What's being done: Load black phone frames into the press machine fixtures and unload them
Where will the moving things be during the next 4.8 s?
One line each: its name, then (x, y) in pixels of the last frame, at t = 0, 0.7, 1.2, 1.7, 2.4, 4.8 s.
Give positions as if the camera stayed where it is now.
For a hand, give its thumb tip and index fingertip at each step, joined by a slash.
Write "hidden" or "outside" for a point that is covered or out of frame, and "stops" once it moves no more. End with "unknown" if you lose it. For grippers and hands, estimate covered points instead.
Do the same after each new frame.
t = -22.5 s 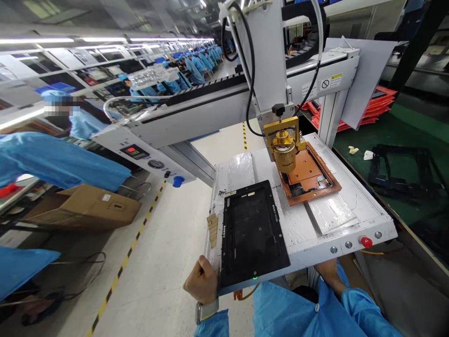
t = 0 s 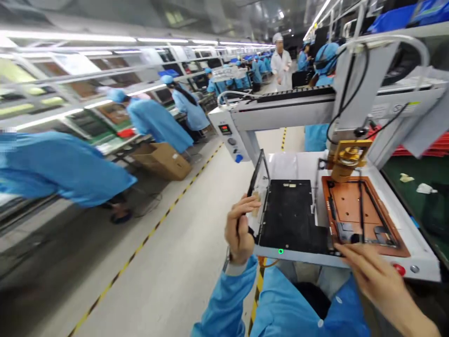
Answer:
black fixture cover frame: (251, 192) (269, 193) (293, 212) stops
thin black phone frame: (341, 208) (291, 213) hidden hidden hidden hidden
left hand: (242, 215)/(252, 210) (269, 226)/(274, 226) (327, 260)/(321, 249) (338, 287)/(342, 293) (351, 315)/(349, 317) unknown
right hand: (337, 259)/(324, 246) (303, 252)/(287, 239) (392, 298)/(387, 279) outside outside (405, 214)/(398, 211)

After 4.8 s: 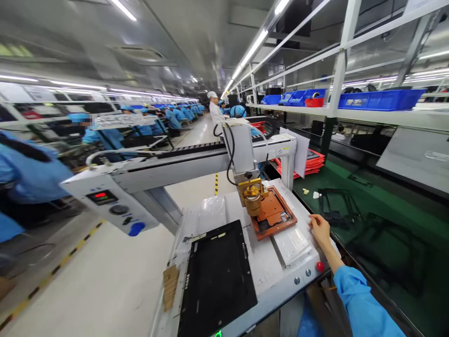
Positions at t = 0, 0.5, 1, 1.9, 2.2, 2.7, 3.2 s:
orange fixture cover frame: (271, 213) (271, 213) (271, 213) (271, 213) (288, 235) (288, 231) (284, 228)
right hand: (312, 218)/(310, 217) (312, 218)/(309, 218) (312, 218)/(309, 217) (313, 217)/(310, 216) (320, 216)/(317, 215) (326, 237)/(323, 238) (298, 267)/(292, 264)

